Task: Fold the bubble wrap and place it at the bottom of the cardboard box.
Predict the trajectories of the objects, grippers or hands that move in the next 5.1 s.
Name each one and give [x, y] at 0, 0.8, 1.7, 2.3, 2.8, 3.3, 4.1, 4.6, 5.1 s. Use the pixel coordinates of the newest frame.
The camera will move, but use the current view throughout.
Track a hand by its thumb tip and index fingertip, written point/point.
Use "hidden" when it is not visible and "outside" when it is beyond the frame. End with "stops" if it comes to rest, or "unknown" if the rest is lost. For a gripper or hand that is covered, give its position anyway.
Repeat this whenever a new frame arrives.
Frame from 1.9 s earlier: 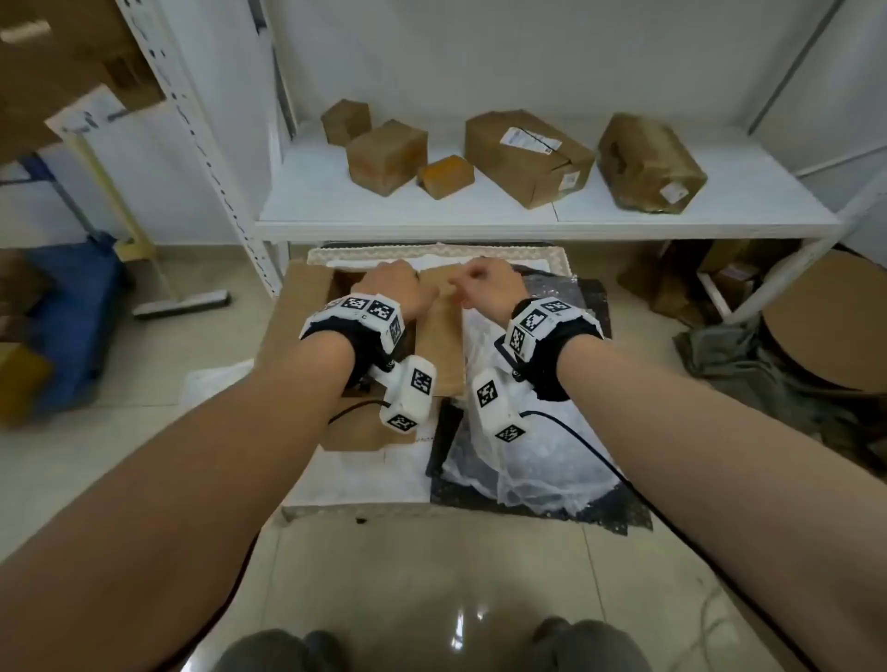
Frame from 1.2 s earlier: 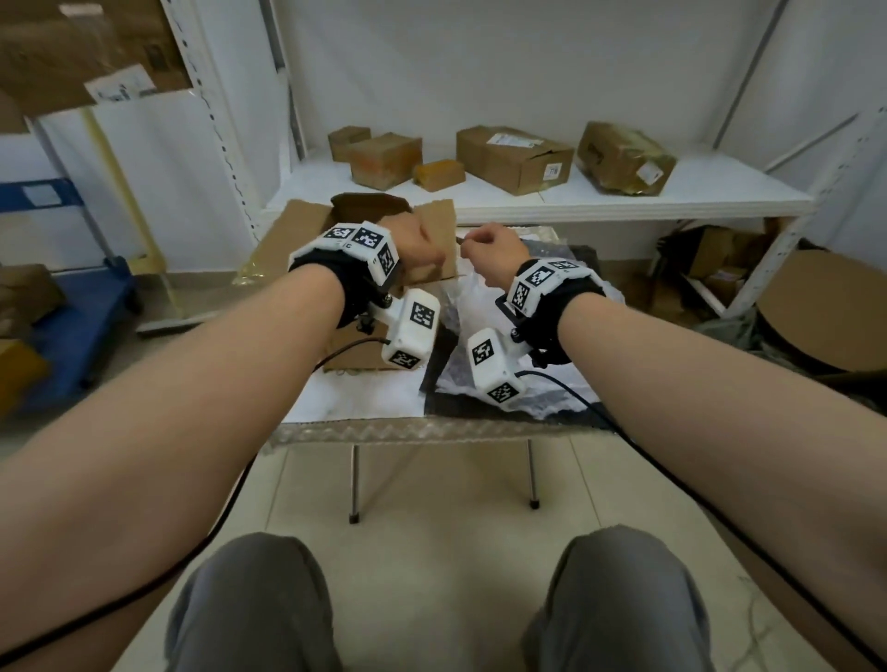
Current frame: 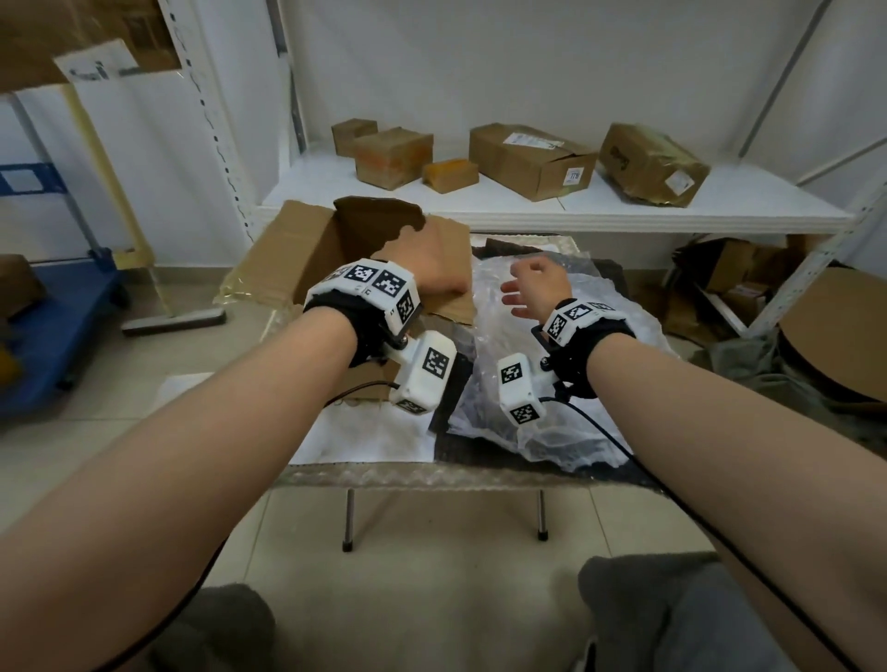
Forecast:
clear bubble wrap sheet: [547, 395] [650, 381] [648, 405] [645, 397] [667, 425] [676, 431] [700, 407] [688, 394] [677, 430]
left hand: [468, 285]/[439, 246] [531, 361]/[493, 331] [517, 361]/[515, 332] [500, 331]/[501, 304] [478, 321]/[487, 326] [497, 319]/[498, 310] [503, 319]/[503, 320] [557, 332]/[541, 333] [546, 369]/[548, 356]
right hand: [514, 267]/[509, 268] [631, 353]/[630, 348] [668, 348]/[651, 365] [668, 355]/[658, 346] [679, 353]/[665, 340] [669, 372]/[687, 325] [665, 364]/[665, 348] [620, 363]/[618, 349] [623, 367]/[603, 364]

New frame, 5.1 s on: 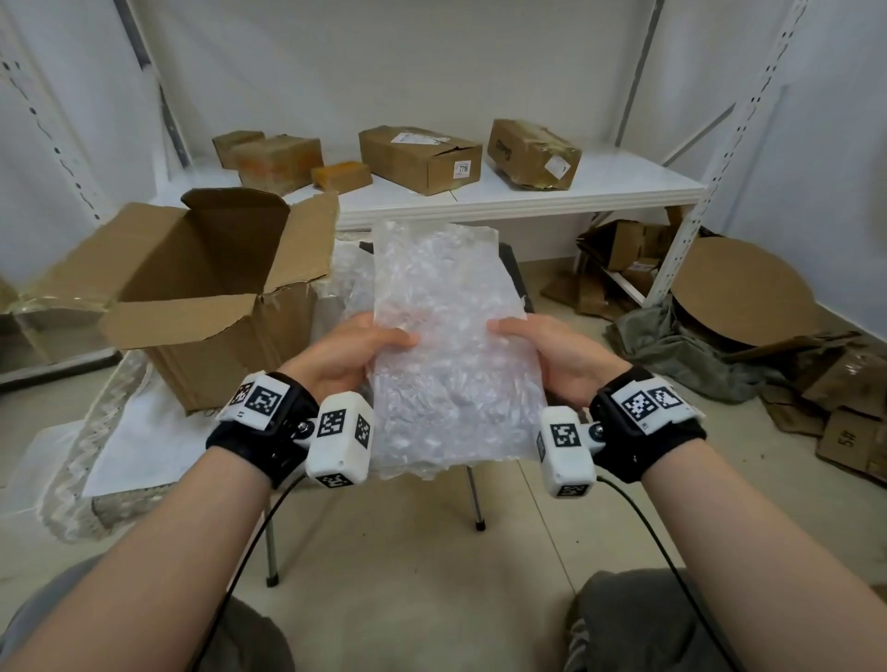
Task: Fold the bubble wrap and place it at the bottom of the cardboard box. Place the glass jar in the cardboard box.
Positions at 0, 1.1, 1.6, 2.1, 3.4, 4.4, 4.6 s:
clear bubble wrap sheet: [450, 339] [469, 273] [314, 156] [216, 237] [227, 246] [210, 235] [207, 231]
left hand: [418, 341]/[424, 330] [413, 259]/[427, 263] [210, 175]/[227, 194] [185, 228]/[173, 226] [256, 192]/[234, 224] [198, 258]/[193, 243] [195, 259]/[194, 253]
right hand: [488, 326]/[477, 329] [501, 293]/[495, 286] [367, 191]/[361, 171] [235, 224]/[246, 234] [256, 185]/[239, 181] [255, 296]/[252, 294] [227, 290]/[225, 288]

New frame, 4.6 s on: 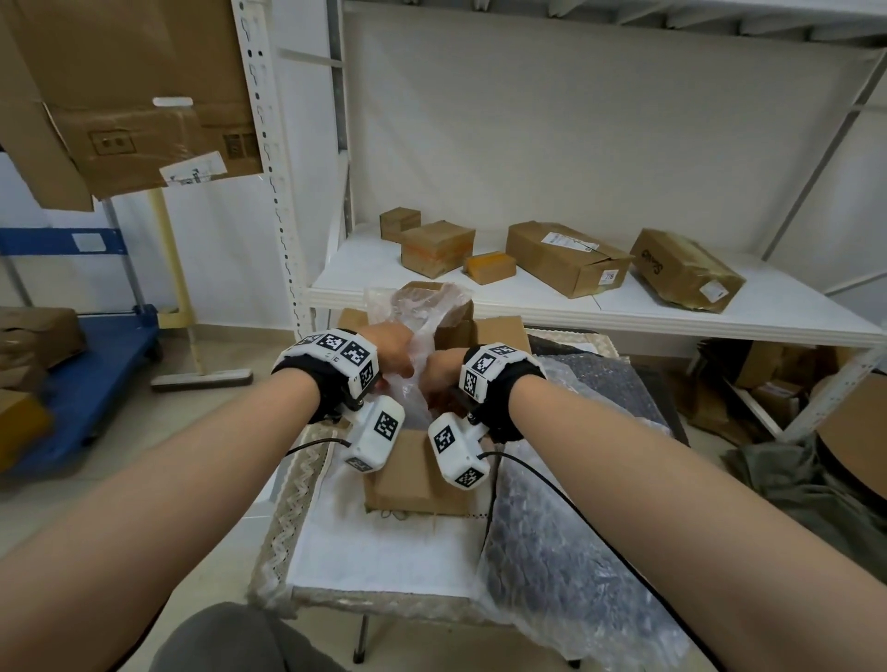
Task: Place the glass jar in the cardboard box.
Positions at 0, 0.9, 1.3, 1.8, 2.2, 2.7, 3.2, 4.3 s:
clear bubble wrap sheet: [416, 346] [414, 371] [452, 393] [459, 381] [461, 392] [442, 385] [428, 410] hidden
amber glass jar: hidden [462, 341] [485, 305] [473, 316] [477, 317] [465, 326] [458, 347] [427, 396]
left hand: [405, 373]/[400, 363] [416, 363]/[408, 355] [481, 363]/[459, 368] [441, 420]/[443, 425] [458, 401]/[455, 409] [449, 432]/[428, 429] [408, 379]/[412, 386] [414, 396]/[425, 370]
right hand: [426, 406]/[430, 408] [468, 287]/[462, 282] [513, 262]/[507, 249] [495, 277]/[488, 265] [495, 281]/[488, 269] [475, 289]/[469, 278] [457, 296]/[454, 297] [447, 372]/[430, 374]

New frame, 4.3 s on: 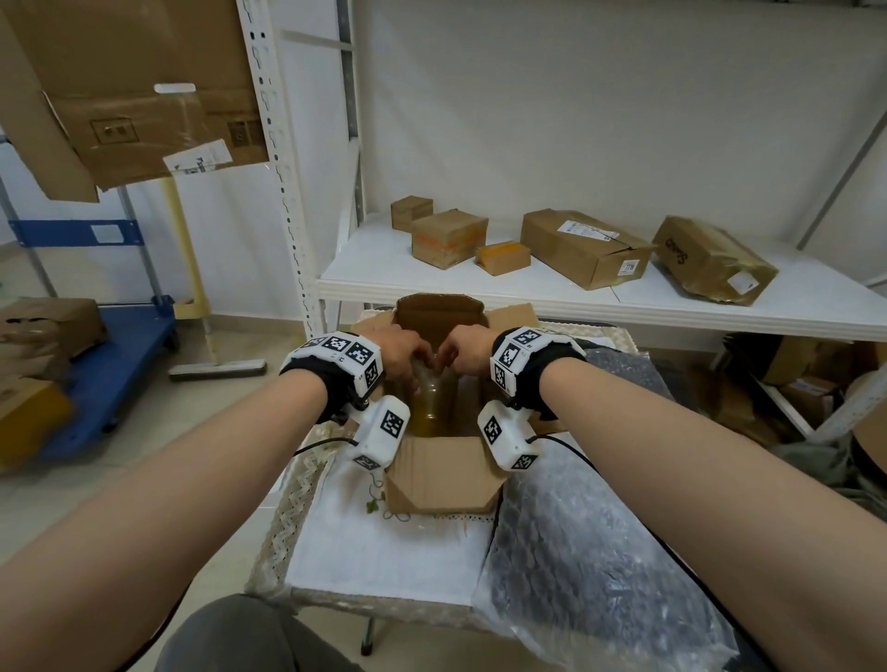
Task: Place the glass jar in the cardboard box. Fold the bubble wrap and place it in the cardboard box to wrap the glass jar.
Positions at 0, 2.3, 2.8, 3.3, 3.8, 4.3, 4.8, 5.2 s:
clear bubble wrap sheet: [582, 547] [582, 547] [582, 547] [582, 547] [582, 547] [582, 547] [639, 558] [662, 501]
left hand: [419, 393]/[431, 366] [411, 427]/[401, 428] [470, 375]/[472, 364] [474, 403]/[474, 389] [518, 325]/[520, 328] [642, 417]/[639, 414] [651, 530]/[623, 492] [638, 505]/[605, 441]
right hand: [453, 369]/[436, 371] [462, 448]/[459, 431] unknown

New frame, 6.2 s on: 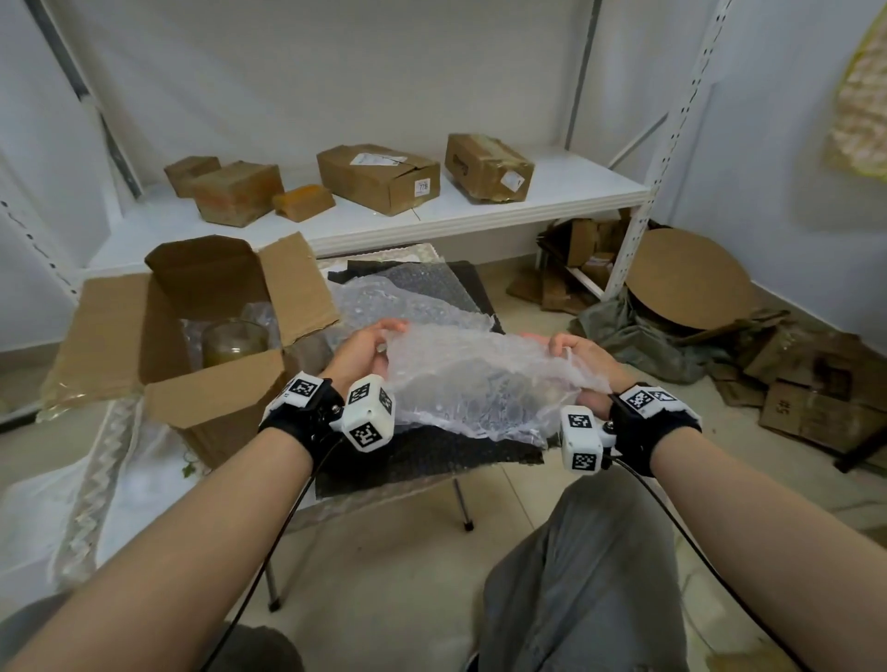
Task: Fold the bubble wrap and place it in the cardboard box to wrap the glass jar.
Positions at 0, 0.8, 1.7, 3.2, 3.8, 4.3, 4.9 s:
clear bubble wrap sheet: [478, 377] [463, 387] [468, 326] [475, 334] [467, 347] [468, 332] [482, 318]
left hand: [391, 341]/[410, 338] [434, 354]/[435, 349] [438, 336]/[443, 340] [454, 369]/[453, 370] [432, 353]/[434, 367] [424, 359]/[423, 343] [434, 275]/[459, 306]
right hand: [537, 360]/[544, 358] [482, 357]/[485, 347] [489, 334]/[486, 334] [492, 346]/[489, 340] [486, 372]/[476, 360] [492, 362]/[479, 342] [508, 313]/[497, 314]

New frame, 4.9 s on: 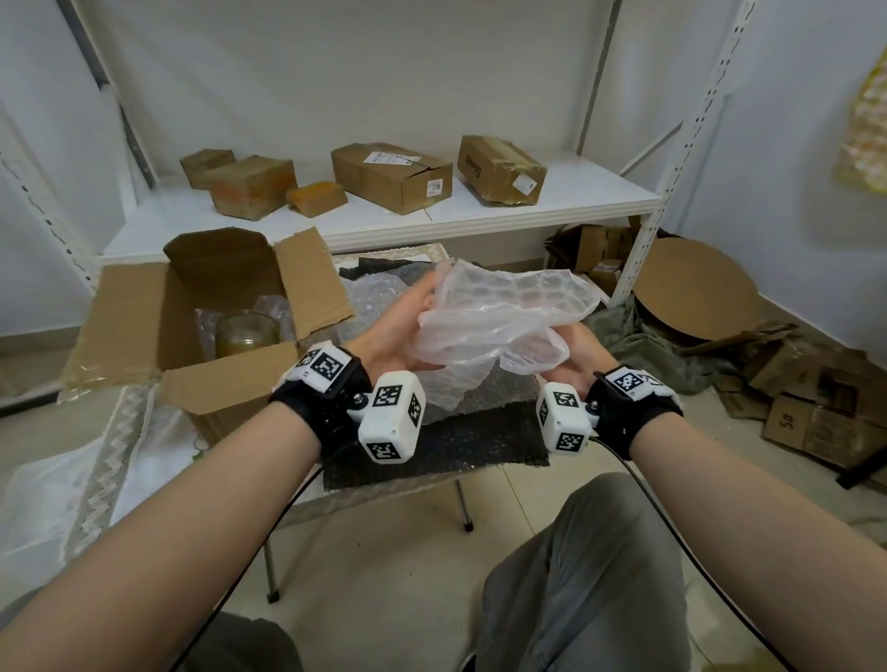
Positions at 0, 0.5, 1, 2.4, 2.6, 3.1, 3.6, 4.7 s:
clear bubble wrap sheet: [499, 319] [425, 239] [241, 231] [239, 341] [240, 352] [239, 349] [232, 351] hidden
left hand: [451, 275]/[474, 306] [393, 235]/[374, 205] [206, 219]/[185, 188] [230, 353]/[222, 349] [226, 364]/[229, 350] [244, 370]/[213, 374] [185, 365]/[214, 377] [216, 378]/[224, 386]
right hand: [522, 315]/[511, 316] [481, 196]/[438, 220] [264, 247]/[287, 200] [239, 352]/[253, 339] [240, 352]/[237, 340] [261, 354]/[260, 362] [262, 356]/[249, 366] [237, 368]/[261, 362]

